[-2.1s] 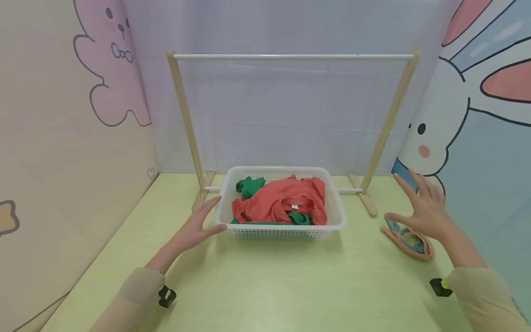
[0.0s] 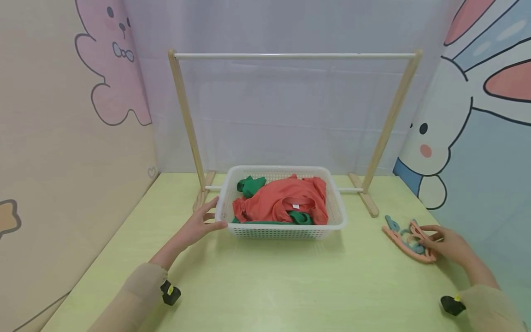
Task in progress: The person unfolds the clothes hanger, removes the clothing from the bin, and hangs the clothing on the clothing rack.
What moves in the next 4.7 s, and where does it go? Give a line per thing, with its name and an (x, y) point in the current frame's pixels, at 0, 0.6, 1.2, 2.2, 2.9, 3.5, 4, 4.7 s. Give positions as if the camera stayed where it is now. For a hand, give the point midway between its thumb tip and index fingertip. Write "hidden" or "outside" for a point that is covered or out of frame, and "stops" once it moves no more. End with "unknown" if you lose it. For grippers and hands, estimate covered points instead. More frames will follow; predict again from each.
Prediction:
pink folding clothes hanger: (412, 243) (400, 233) (385, 230) (378, 221) (371, 193) (341, 173) (329, 172) (313, 181)
right hand: (420, 232) (407, 221) (387, 216) (384, 207) (382, 178) (357, 160) (346, 159) (329, 163)

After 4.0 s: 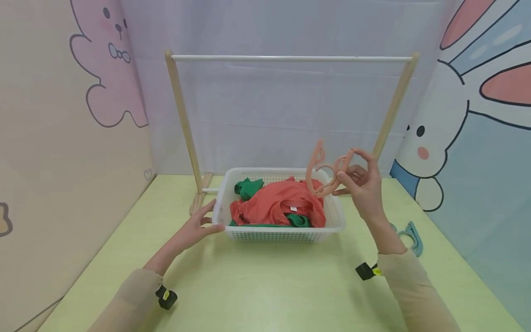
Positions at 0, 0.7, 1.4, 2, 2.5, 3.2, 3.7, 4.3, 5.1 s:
pink folding clothes hanger: (327, 175) (310, 183) (297, 187) (293, 191) (290, 193) (289, 196) (287, 197) (283, 186) (290, 165)
left hand: (220, 213) (220, 213) (245, 180) (276, 168) (272, 171) (263, 165) (254, 163) (237, 162) (247, 175)
right hand: (344, 162) (327, 166) (312, 166) (310, 170) (304, 172) (326, 169) (328, 179) (327, 184) (337, 177)

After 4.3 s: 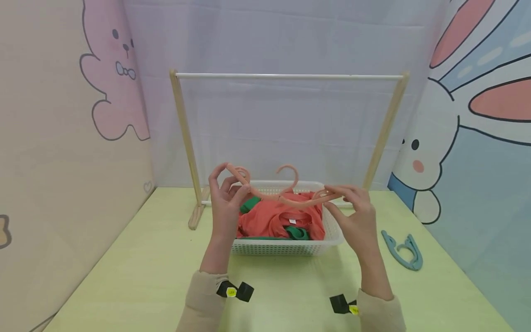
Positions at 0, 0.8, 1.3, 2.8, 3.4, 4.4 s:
pink folding clothes hanger: (282, 197) (289, 176) (288, 183) (287, 189) (290, 195) (279, 191)
left hand: (236, 174) (247, 186) (261, 196) (260, 201) (261, 205) (251, 205)
right hand: (325, 196) (335, 188) (326, 194) (340, 193) (335, 189) (350, 189)

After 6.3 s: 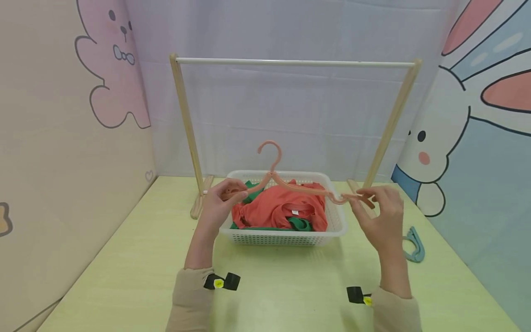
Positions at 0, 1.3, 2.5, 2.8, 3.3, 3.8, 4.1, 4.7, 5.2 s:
pink folding clothes hanger: (272, 174) (284, 180) (288, 175) (292, 173) (290, 182) (296, 175) (298, 175) (295, 178) (300, 174)
left hand: (246, 191) (255, 192) (239, 175) (229, 170) (230, 175) (218, 172) (219, 174) (227, 184) (230, 187)
right hand: (354, 196) (340, 199) (345, 198) (348, 197) stops

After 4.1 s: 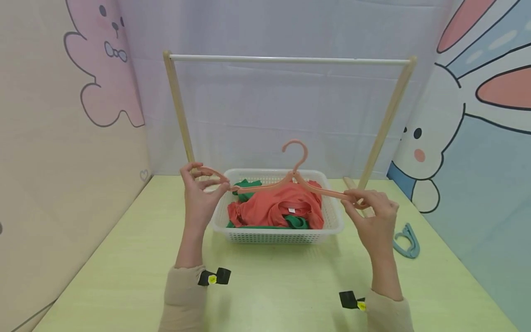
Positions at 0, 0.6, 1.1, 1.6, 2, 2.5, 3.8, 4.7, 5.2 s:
pink folding clothes hanger: (295, 173) (292, 176) (297, 172) (299, 172) (297, 173) (296, 172) (333, 153) (333, 155) (340, 153)
left hand: (215, 173) (223, 183) (226, 186) (229, 188) (226, 188) (226, 184) (273, 217) (268, 218) (248, 175)
right hand: (344, 197) (343, 197) (346, 196) (340, 197) (333, 201) (333, 200) (363, 189) (363, 190) (369, 190)

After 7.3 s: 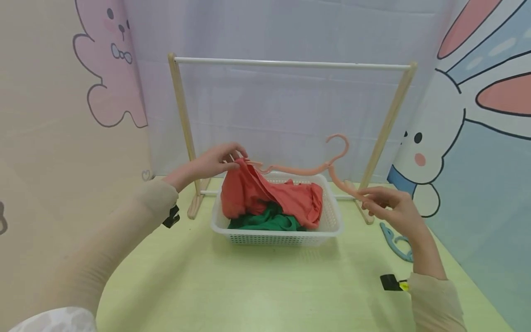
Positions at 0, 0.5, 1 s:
left hand: (241, 162) (239, 175) (250, 159)
right hand: (361, 200) (357, 202) (354, 191)

